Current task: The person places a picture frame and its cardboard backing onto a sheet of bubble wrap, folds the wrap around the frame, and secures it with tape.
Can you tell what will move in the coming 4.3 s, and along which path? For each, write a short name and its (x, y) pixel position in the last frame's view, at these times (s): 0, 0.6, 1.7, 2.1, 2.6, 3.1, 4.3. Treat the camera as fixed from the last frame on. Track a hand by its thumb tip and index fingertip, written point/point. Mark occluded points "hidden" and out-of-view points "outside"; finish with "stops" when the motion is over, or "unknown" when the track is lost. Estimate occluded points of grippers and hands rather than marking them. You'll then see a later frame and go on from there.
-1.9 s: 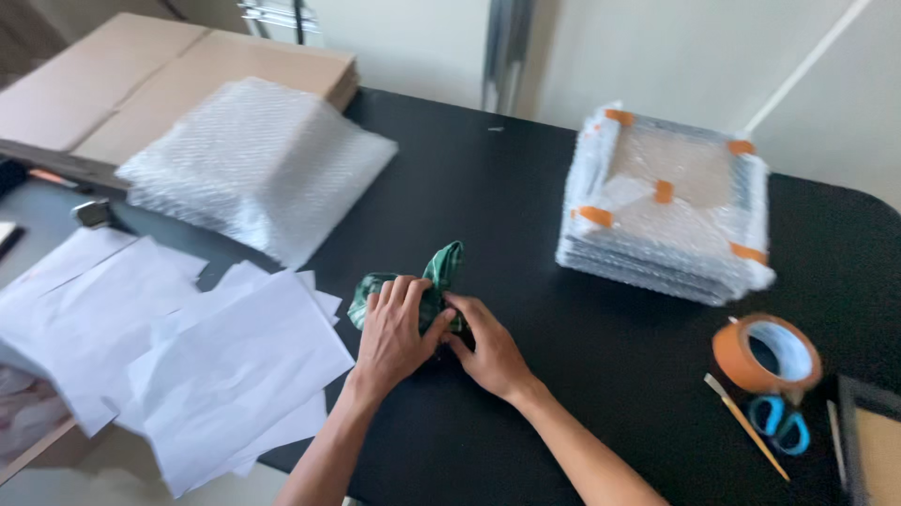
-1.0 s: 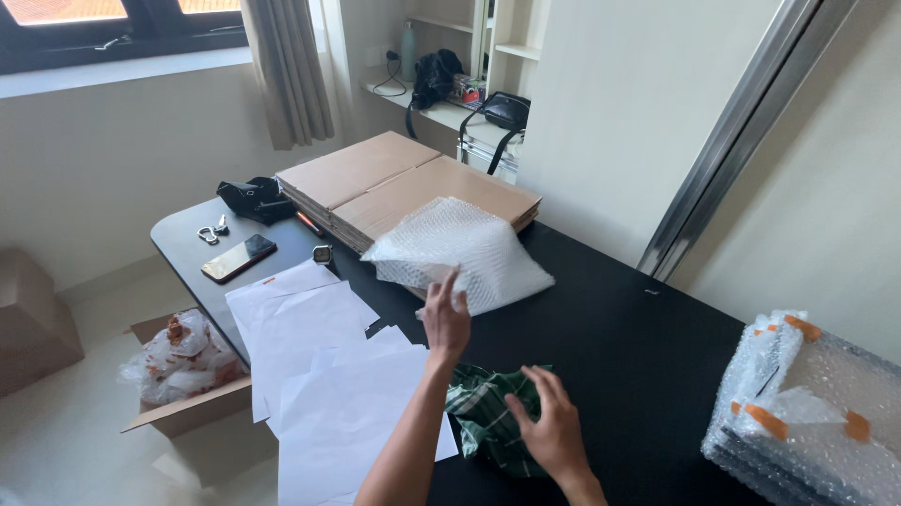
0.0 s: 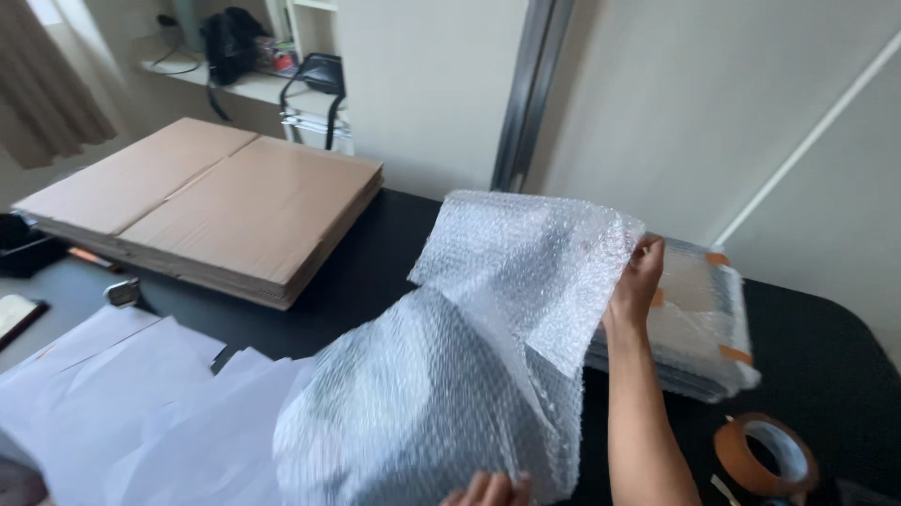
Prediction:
bubble wrap sheet: (472, 337) (610, 359) (614, 406) (634, 386) (616, 368) (622, 410) (648, 427)
left hand: (508, 470)/(506, 465) outside/(569, 491) outside/(553, 458) outside outside outside outside
right hand: (617, 247)/(634, 250) (750, 265)/(736, 255) outside/(597, 494) outside outside outside outside

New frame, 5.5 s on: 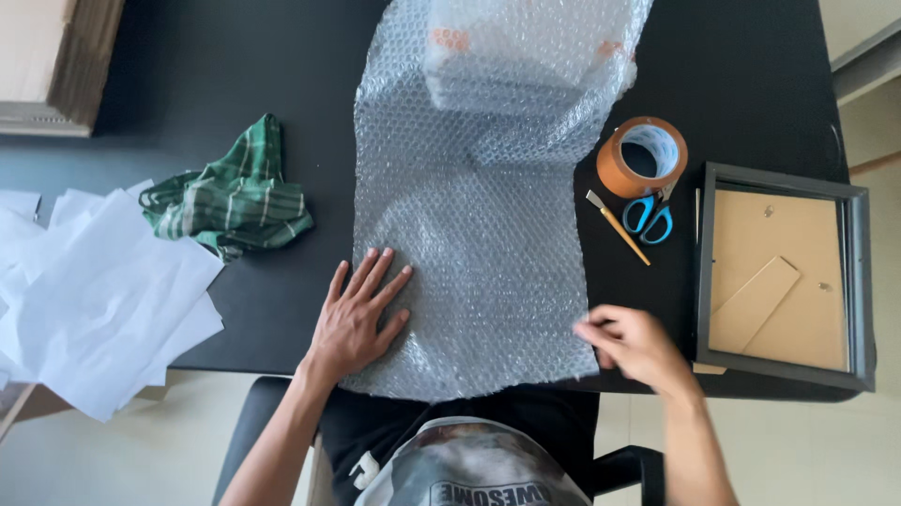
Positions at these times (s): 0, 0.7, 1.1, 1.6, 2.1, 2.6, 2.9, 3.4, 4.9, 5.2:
bubble wrap sheet: (472, 176) (464, 138) (476, 149) (491, 152) (493, 141) stops
dark gray picture frame: (783, 274) (783, 274) (783, 274) (783, 274) (757, 273) (754, 268) (773, 284) (515, 264) (470, 251) (467, 249)
left hand: (408, 315)/(412, 269) (465, 225)/(455, 173) (469, 229)/(461, 177) (472, 230)/(458, 190) (614, 248)/(599, 238) (729, 288)/(708, 267) (702, 289)/(689, 266) (433, 293)/(423, 272) (397, 277)/(386, 260) (395, 276)/(383, 259)
right hand: (581, 324)/(577, 323) (484, 177)/(505, 144) (481, 239)/(499, 205) (700, 338)/(717, 318) (862, 338)/(884, 329) (853, 336)/(858, 329) (871, 373)/(871, 363) (610, 354)/(611, 328) (538, 317)/(557, 292) (535, 319)/(554, 294)

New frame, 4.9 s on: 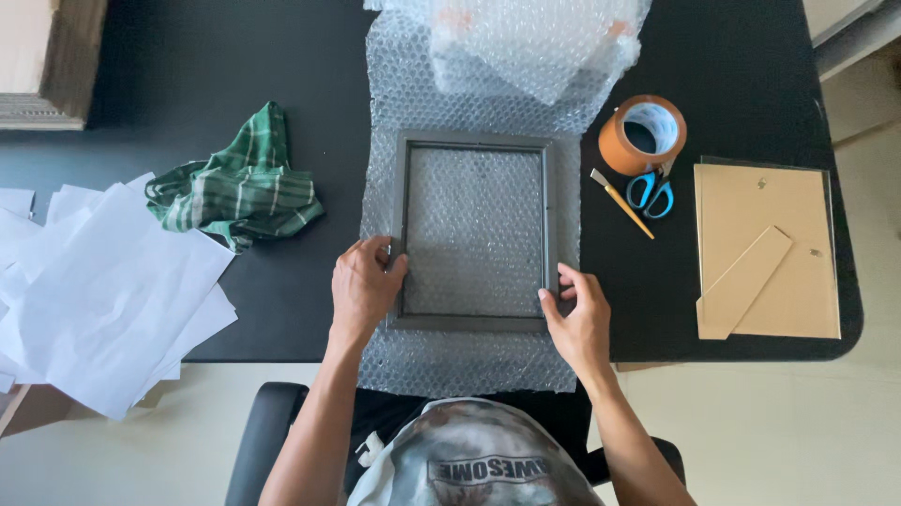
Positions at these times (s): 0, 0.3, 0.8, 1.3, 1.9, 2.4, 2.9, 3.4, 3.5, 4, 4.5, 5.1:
clear glass pane: (767, 246) (767, 246) (767, 246) (767, 246) (767, 246) (767, 246) (767, 246) (767, 246) (771, 254) (785, 256) (693, 279) (496, 257)
left hand: (404, 261)/(391, 245) (402, 260)/(389, 244) (402, 257)/(390, 245) (407, 255)/(392, 243) (409, 255)/(389, 243) (410, 251)/(400, 236) (495, 270)/(498, 250) (706, 278)/(691, 265) (717, 284)/(711, 279) (703, 267)/(697, 242) (596, 334)/(588, 291) (435, 251)/(447, 219)
right hand: (543, 294)/(560, 269) (540, 296)/(557, 271) (542, 295)/(557, 271) (546, 292)/(559, 268) (544, 289)/(559, 265) (546, 287)/(565, 248) (621, 310)/(618, 272) (821, 292)/(849, 296) (825, 287)/(836, 292) (854, 294)/(853, 299) (738, 350)/(747, 333) (543, 310)/(570, 237)

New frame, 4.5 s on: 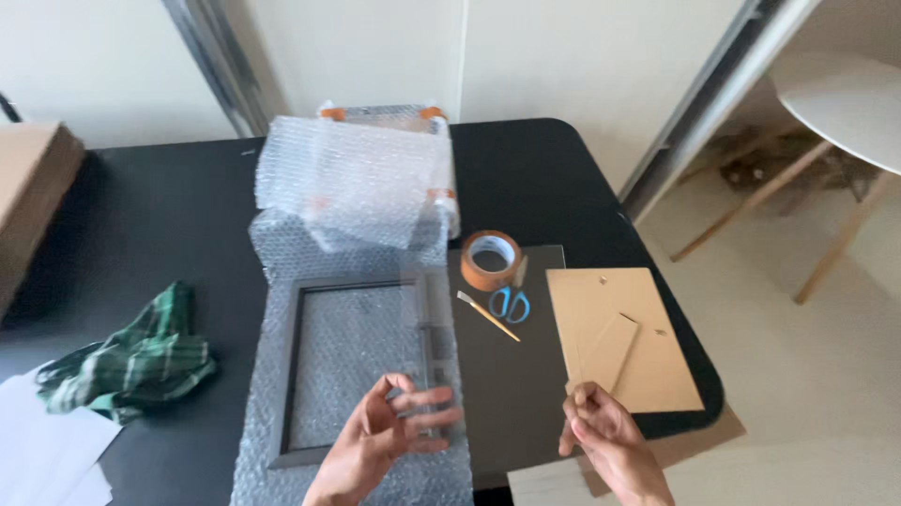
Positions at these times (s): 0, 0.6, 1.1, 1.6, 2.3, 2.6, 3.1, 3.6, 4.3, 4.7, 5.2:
clear glass pane: (493, 358) (308, 372) (261, 380) (232, 378) (274, 361) (269, 355) (267, 352) (262, 350) (408, 306) stops
left hand: (408, 421)/(410, 385) (277, 375)/(299, 346) (249, 363)/(273, 344) (228, 381)/(261, 360) (271, 357)/(293, 343) (273, 355)/(294, 341) (294, 358)/(293, 362) (294, 367)/(286, 351) (364, 377)/(366, 353) (528, 398)/(531, 366) (576, 348)/(553, 330)
right hand: (572, 416)/(579, 399) (376, 410)/(387, 342) (259, 375)/(250, 322) (332, 347)/(319, 308) (399, 384)/(408, 356) (398, 380)/(408, 352) (393, 387)/(410, 343) (403, 387)/(423, 359) (442, 391)/(458, 376) (592, 383)/(607, 373) (661, 361)/(696, 354)

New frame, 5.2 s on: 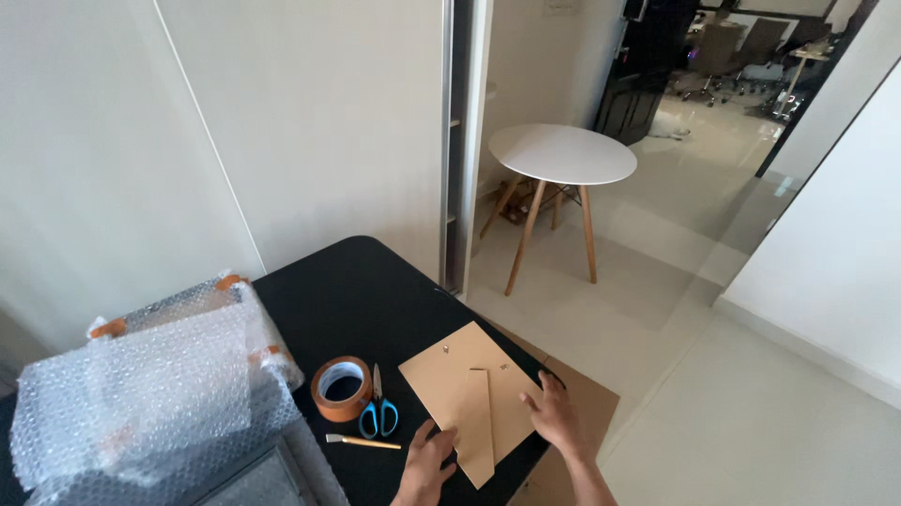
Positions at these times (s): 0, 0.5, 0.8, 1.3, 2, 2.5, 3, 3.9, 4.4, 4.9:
brown cardboard backing with stand: (473, 394) (492, 408) (505, 420) (355, 489) outside outside outside outside outside outside
left hand: (454, 423)/(433, 418) (445, 427)/(448, 429) (447, 448)/(449, 432) outside outside outside outside outside outside outside
right hand: (522, 391)/(542, 371) (544, 407)/(551, 406) (565, 437)/(564, 430) (438, 495)/(427, 480) outside outside outside outside outside outside

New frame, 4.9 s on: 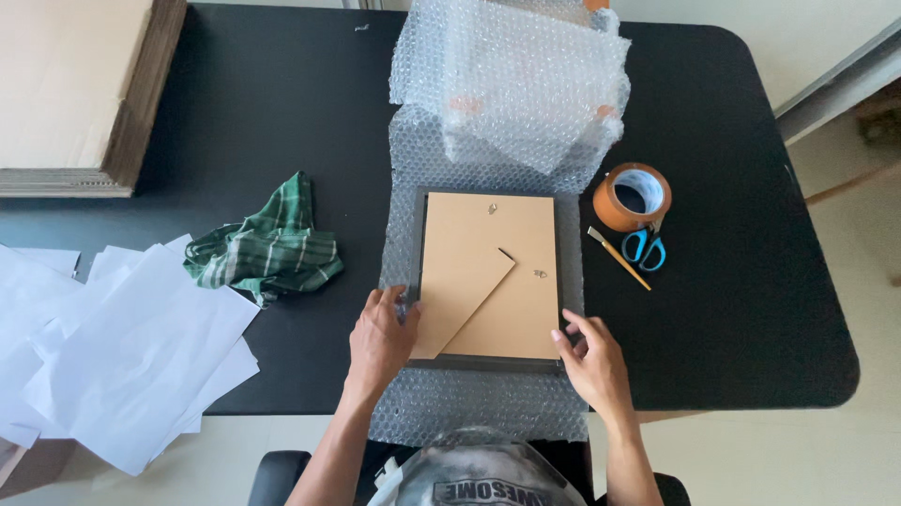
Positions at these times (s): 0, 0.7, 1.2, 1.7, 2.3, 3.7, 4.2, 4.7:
bubble wrap sheet: (490, 176) (490, 176) (490, 176) (486, 214) (486, 226) (482, 222) (485, 223) (490, 237)
dark gray picture frame: (489, 278) (489, 278) (489, 278) (489, 278) (489, 278) (486, 322) (488, 329) (502, 347)
brown cardboard backing with stand: (489, 275) (488, 286) (488, 286) (488, 286) (488, 286) (486, 316) (489, 324) (500, 339)
left hand: (418, 303)/(404, 290) (412, 374)/(410, 361) (427, 435)/(437, 422) (424, 456)/(434, 442) (420, 440)/(425, 430) (411, 438)/(411, 380) (410, 427)/(411, 382) (415, 434)/(407, 398)
right hand: (557, 335)/(565, 312) (577, 382)/(584, 363) (539, 431)/(523, 415) (551, 449)/(542, 443) (558, 438)/(552, 429) (546, 444)/(555, 386) (554, 431)/(561, 389) (595, 459)/(606, 403)

